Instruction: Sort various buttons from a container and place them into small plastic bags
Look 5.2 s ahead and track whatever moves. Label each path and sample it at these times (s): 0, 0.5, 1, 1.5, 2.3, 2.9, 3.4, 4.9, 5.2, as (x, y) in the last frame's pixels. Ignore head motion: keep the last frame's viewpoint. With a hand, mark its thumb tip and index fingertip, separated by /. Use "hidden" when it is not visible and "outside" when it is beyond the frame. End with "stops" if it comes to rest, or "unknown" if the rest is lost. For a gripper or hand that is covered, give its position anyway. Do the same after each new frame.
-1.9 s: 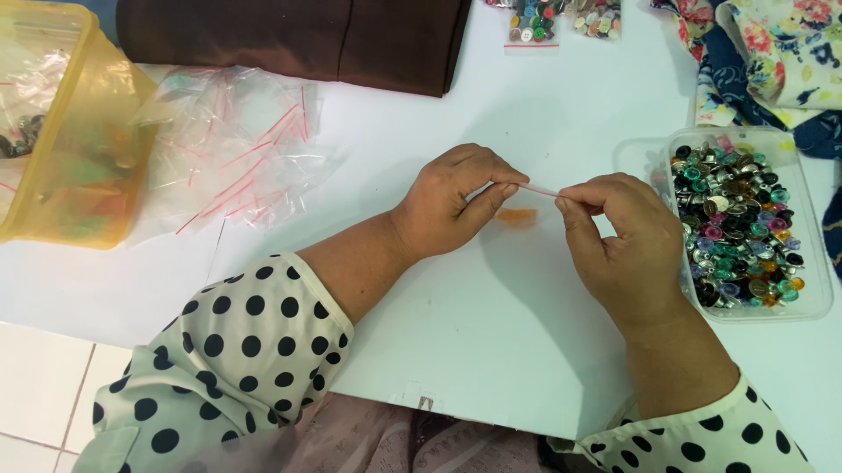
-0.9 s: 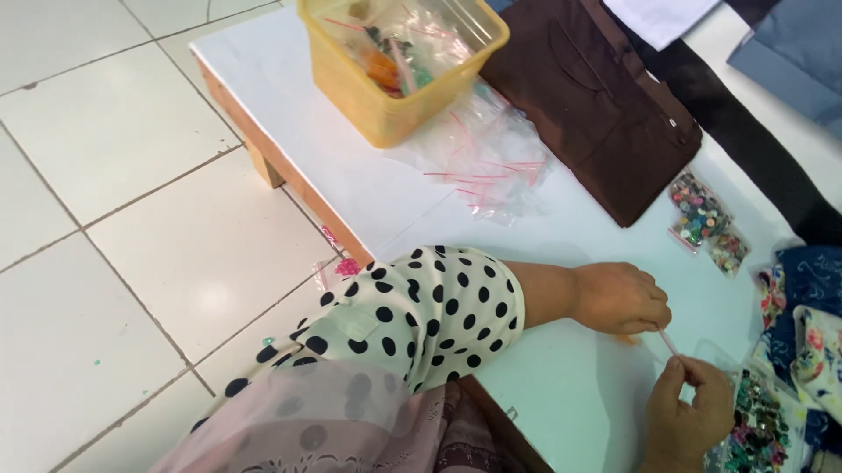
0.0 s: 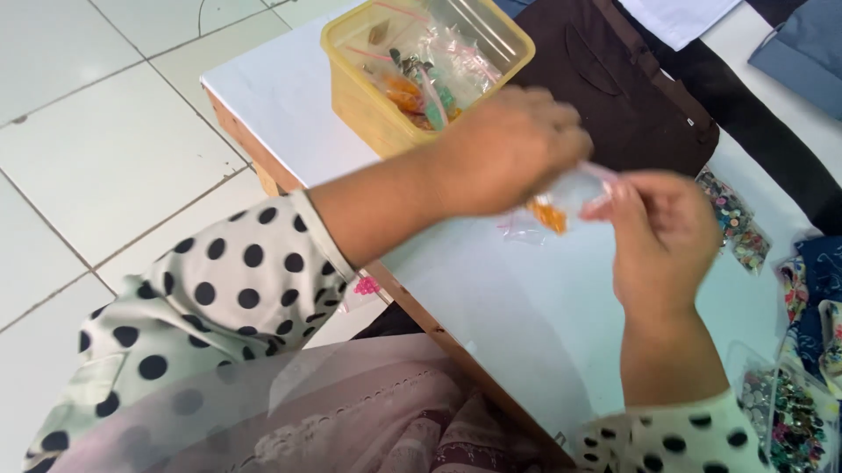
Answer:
small zip bag of orange buttons: (563, 201) (436, 105) (436, 105) hidden hidden hidden hidden hidden hidden
left hand: (567, 169)/(560, 158) (439, 70)/(466, 36) (570, 317)/(585, 305) (761, 443)/(773, 437) outside (767, 412)/(808, 365) (759, 404)/(814, 369) (758, 403)/(804, 367) (756, 402)/(804, 366)
right hand: (609, 185)/(615, 188) (492, 147)/(490, 131) (592, 310)/(586, 307) outside (839, 467)/(813, 440) outside/(840, 443) (786, 409)/(786, 393) outside outside/(753, 462)

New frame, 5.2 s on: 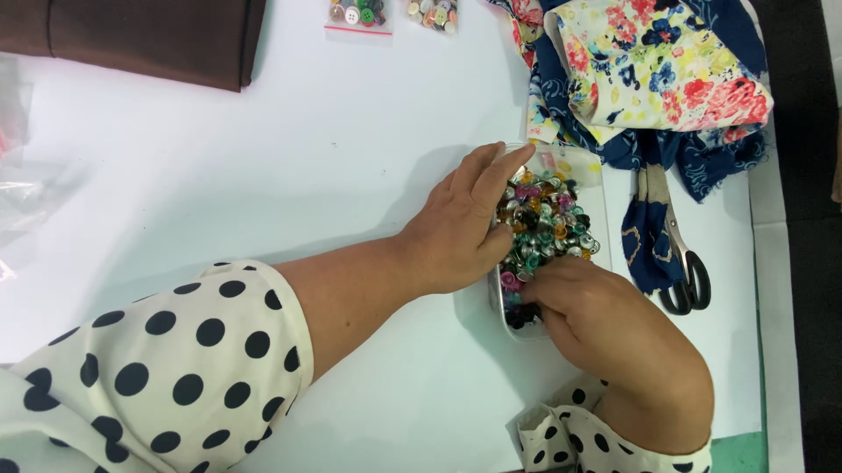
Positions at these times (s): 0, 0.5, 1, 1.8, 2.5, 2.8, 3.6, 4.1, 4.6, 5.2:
left hand: (497, 230)/(525, 149) (493, 225)/(525, 147) (493, 226)/(527, 147) (497, 227)/(533, 158) (499, 226)/(533, 165) (503, 228)/(534, 167) (506, 230)/(534, 175) stops
right hand: (551, 303)/(520, 302) (561, 320)/(536, 310) (523, 284)/(505, 265) (541, 267)/(516, 253) (564, 236)/(544, 220) (586, 235)/(569, 223) (562, 233)/(555, 220) (549, 234)/(541, 222) (594, 217)/(581, 205) (614, 209)/(595, 201)

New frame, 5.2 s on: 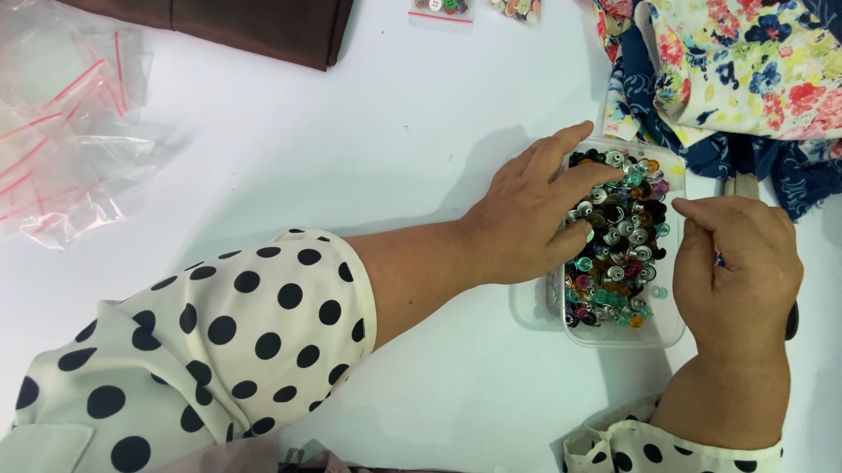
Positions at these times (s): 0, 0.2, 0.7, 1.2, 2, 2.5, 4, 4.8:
left hand: (580, 226)/(614, 175) (577, 229)/(613, 198) (581, 227)/(599, 223) (578, 230)/(604, 217) (577, 229)/(604, 215) (581, 232)/(599, 223) (584, 230)/(602, 219) (602, 225)/(595, 222)
right hand: (701, 214)/(680, 204) (704, 223)/(677, 210) (657, 247)/(634, 228) (641, 279)/(603, 260) (639, 249)/(630, 236) (603, 255)/(609, 241) (645, 230)/(655, 219) (599, 232)/(601, 231)

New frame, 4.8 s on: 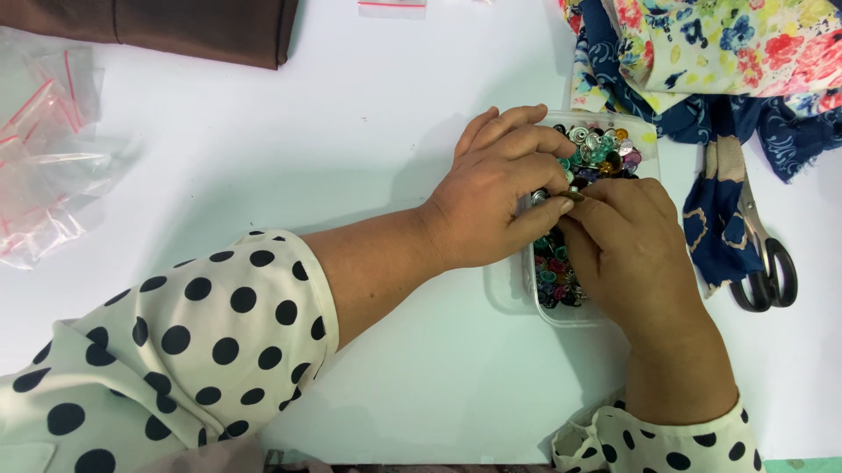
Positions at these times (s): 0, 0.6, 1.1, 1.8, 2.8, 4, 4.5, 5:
dark bronze button: (574, 196) (571, 198) (570, 199) (570, 208) (424, 242) (423, 248) (426, 254) (430, 260)
dark bronze button: hidden hidden hidden hidden hidden (447, 271) (425, 288) (425, 288)
left hand: (563, 203)/(557, 200) (562, 206)/(558, 199) (559, 204)/(559, 199) (567, 211)/(566, 204) (415, 240)/(413, 242) (408, 241)/(400, 244) (412, 253)/(402, 246) (532, 197)/(537, 181)
right hand: (565, 210)/(565, 209) (566, 215)/(568, 204) (561, 213)/(565, 212) (562, 220)/(575, 225) (613, 174)/(609, 165) (455, 276)/(449, 278) (454, 279)/(459, 282) (580, 188)/(578, 172)

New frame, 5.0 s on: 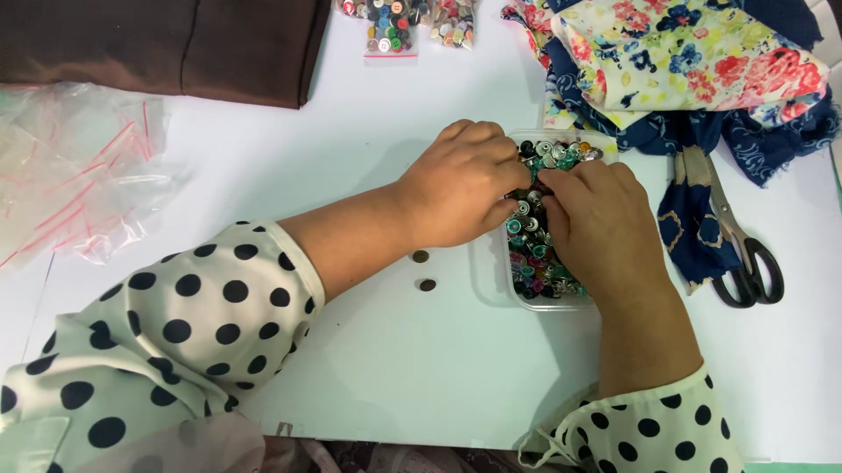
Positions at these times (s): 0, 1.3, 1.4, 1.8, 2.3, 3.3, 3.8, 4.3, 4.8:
dark bronze button: hidden (438, 251) (438, 256) (406, 256) (412, 262) stops
dark bronze button: hidden hidden hidden hidden hidden hidden hidden (413, 295) (420, 314)
left hand: (510, 201)/(512, 186) (432, 249)/(424, 250) (432, 252)/(425, 252) (392, 250)/(389, 256) (438, 237)/(433, 230) (505, 195)/(510, 193) (513, 209)/(503, 210) (396, 223)/(395, 231) (395, 226)/(398, 232)
right hand: (550, 191)/(546, 177) (473, 266)/(458, 276) (481, 276)/(458, 283) (461, 277)/(441, 272) (595, 186)/(570, 181) (526, 227)/(535, 227) (532, 213)/(533, 213) (429, 299)/(421, 303) (484, 256)/(494, 257)

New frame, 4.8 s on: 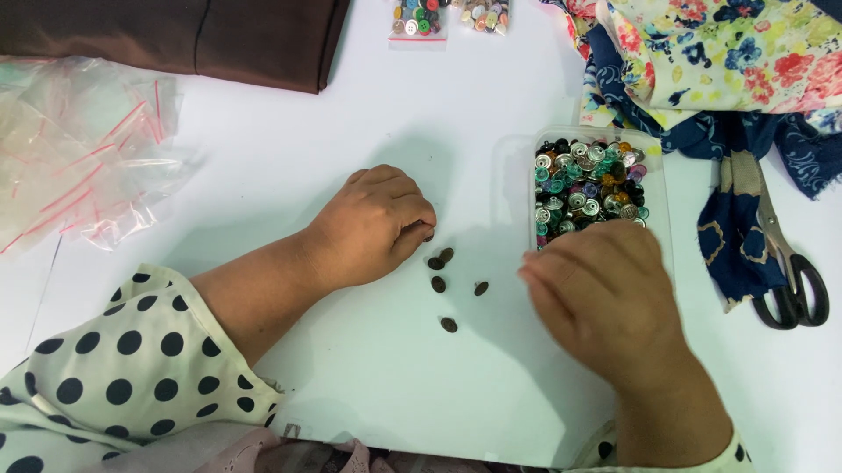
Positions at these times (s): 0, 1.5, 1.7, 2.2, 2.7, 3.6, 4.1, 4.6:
right hand: (524, 265)/(535, 267) (573, 255)/(572, 227) (567, 262)/(564, 233) (566, 261)/(563, 232) (563, 257)/(561, 234) (567, 253)/(564, 230) (599, 229)/(583, 211) (599, 230)/(581, 214)

